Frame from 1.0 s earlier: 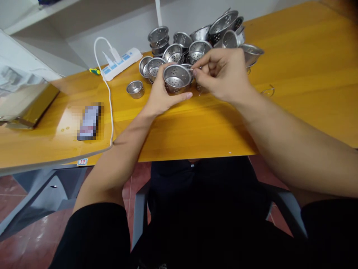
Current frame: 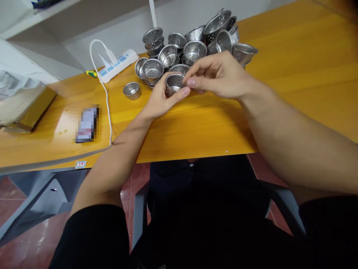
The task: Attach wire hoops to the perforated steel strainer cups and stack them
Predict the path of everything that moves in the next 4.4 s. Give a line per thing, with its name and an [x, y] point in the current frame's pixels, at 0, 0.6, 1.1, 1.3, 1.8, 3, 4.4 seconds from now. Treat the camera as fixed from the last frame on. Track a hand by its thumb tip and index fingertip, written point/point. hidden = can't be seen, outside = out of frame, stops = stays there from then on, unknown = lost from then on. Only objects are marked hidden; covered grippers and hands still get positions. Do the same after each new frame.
perforated steel strainer cup: [176, 84] [177, 86] [177, 85] [176, 84] [173, 82] [126, 64] [148, 59]
left hand: [183, 96]/[182, 77] [185, 104]/[182, 75] [184, 104]/[182, 74] [183, 103]/[180, 73] [180, 98]/[176, 66] [134, 72]/[115, 58] [145, 92]/[131, 83]
right hand: [183, 86]/[182, 86] [184, 95]/[186, 87] [184, 95]/[185, 89] [182, 95]/[180, 82] [180, 90]/[181, 85] [195, 63]/[191, 60] [193, 62]/[192, 64]

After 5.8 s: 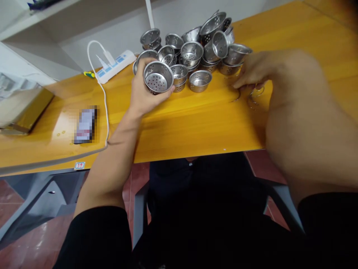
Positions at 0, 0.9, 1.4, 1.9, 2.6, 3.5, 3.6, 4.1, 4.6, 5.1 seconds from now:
perforated steel strainer cup: [158, 78] [162, 80] [159, 78] [160, 79] [165, 82] [163, 79] [164, 78] [177, 83] [179, 84] [174, 85]
thin wire hoop: hidden hidden hidden [228, 83] [198, 54] [195, 59] [195, 57] [182, 75] [182, 76] [179, 85]
thin wire hoop: [237, 97] [226, 97] [222, 98] stops
left hand: [179, 88]/[158, 65] [177, 98]/[162, 68] [172, 94]/[158, 64] [173, 98]/[158, 65] [176, 95]/[166, 67] [176, 93]/[162, 65] [177, 93]/[165, 62] [187, 97]/[176, 68] [189, 100]/[178, 70] [183, 98]/[177, 75]
right hand: [217, 75]/[228, 79] [220, 91]/[224, 85] [215, 90]/[222, 85] [228, 78]/[222, 74] [192, 58]/[203, 60] [196, 65]/[201, 64] [193, 64]/[202, 64] [178, 82]/[184, 79] [174, 84]/[181, 78] [182, 94]/[182, 86]

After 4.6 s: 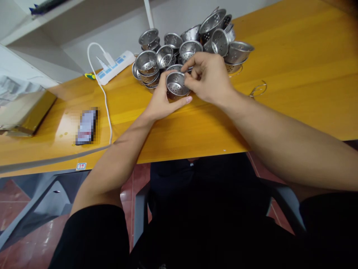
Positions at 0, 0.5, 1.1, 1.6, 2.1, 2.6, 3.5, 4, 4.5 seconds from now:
perforated steel strainer cup: [178, 84] [173, 85] [174, 85] [172, 84] [170, 83] [170, 82] [199, 38] [191, 43] [192, 43]
thin wire hoop: [181, 76] [178, 86] [175, 88] [174, 86] [172, 84] [171, 83] hidden hidden hidden
left hand: [189, 100]/[178, 69] [182, 98]/[177, 75] [183, 99]/[178, 74] [178, 99]/[173, 72] [182, 92]/[172, 70] [181, 90]/[172, 69] [181, 92]/[177, 87] [181, 93]/[176, 89] [180, 94]/[177, 90]
right hand: [173, 84]/[180, 79] [180, 95]/[180, 86] [172, 95]/[185, 83] [173, 93]/[179, 76] [178, 102]/[176, 90] [177, 99]/[176, 88] [200, 54]/[196, 52] [197, 56]/[193, 46] [206, 90]/[204, 86]

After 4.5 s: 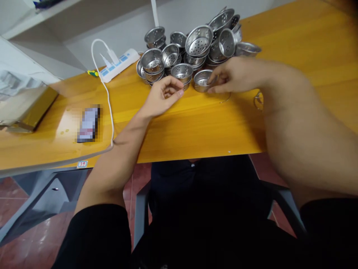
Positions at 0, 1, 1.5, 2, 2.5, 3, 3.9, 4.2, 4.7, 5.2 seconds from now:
perforated steel strainer cup: [203, 81] [184, 80] [178, 81] [179, 82] [177, 83] [174, 82] [182, 87] [178, 86] stops
thin wire hoop: [227, 98] [227, 98] [227, 98] [222, 97] [217, 96] [194, 67] [186, 76] [184, 86] [180, 90] [177, 88]
left hand: [185, 93]/[181, 89] [178, 101]/[180, 73] [186, 95]/[178, 74] [184, 100]/[179, 75] [184, 98]/[177, 73] [185, 96]/[176, 73] [190, 101]/[181, 75] [184, 102]/[180, 77] [187, 103]/[182, 77] [182, 101]/[176, 74]
right hand: [210, 91]/[208, 87] [193, 90]/[191, 81] [222, 83]/[232, 84] unknown

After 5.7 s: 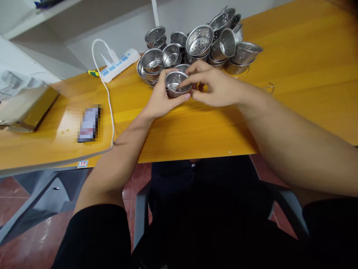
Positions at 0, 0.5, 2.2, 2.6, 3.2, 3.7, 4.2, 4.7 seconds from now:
perforated steel strainer cup: [177, 84] [183, 83] [208, 80] [209, 80] [203, 79] stops
stack of steel strainer cups: [157, 43] [157, 43] [156, 41] [147, 55] [131, 81] [123, 84] stops
perforated steel strainer cup: [155, 34] [155, 34] [150, 34] [136, 48] [115, 69] [115, 68] [114, 67] [107, 60]
left hand: [188, 94]/[179, 67] [186, 93]/[179, 67] [160, 47]/[148, 49] unknown
right hand: [181, 103]/[176, 94] [188, 97]/[194, 89] [203, 91]/[213, 86] [203, 92]/[213, 86] [205, 91]/[208, 85] [203, 91]/[205, 87] stops

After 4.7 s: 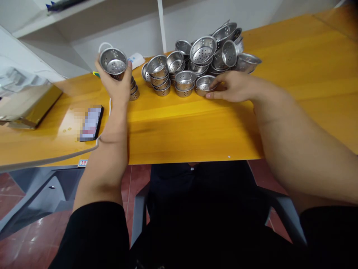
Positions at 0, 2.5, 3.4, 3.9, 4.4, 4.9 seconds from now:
perforated steel strainer cup: [114, 63] [182, 96] [182, 96] [188, 98] [188, 97] [179, 87]
thin wire hoop: hidden [243, 94] [257, 85] [218, 79] [194, 82] [201, 64]
left hand: [127, 63]/[103, 53] [190, 110]/[185, 89] [191, 111]/[185, 88] [193, 118]/[194, 90] [193, 115]/[191, 87] [194, 100]/[183, 70]
right hand: [204, 97]/[208, 93] [252, 100]/[245, 101] [260, 85]/[263, 84] [225, 87]/[225, 85] [195, 89]/[194, 89] [192, 74]/[202, 71]

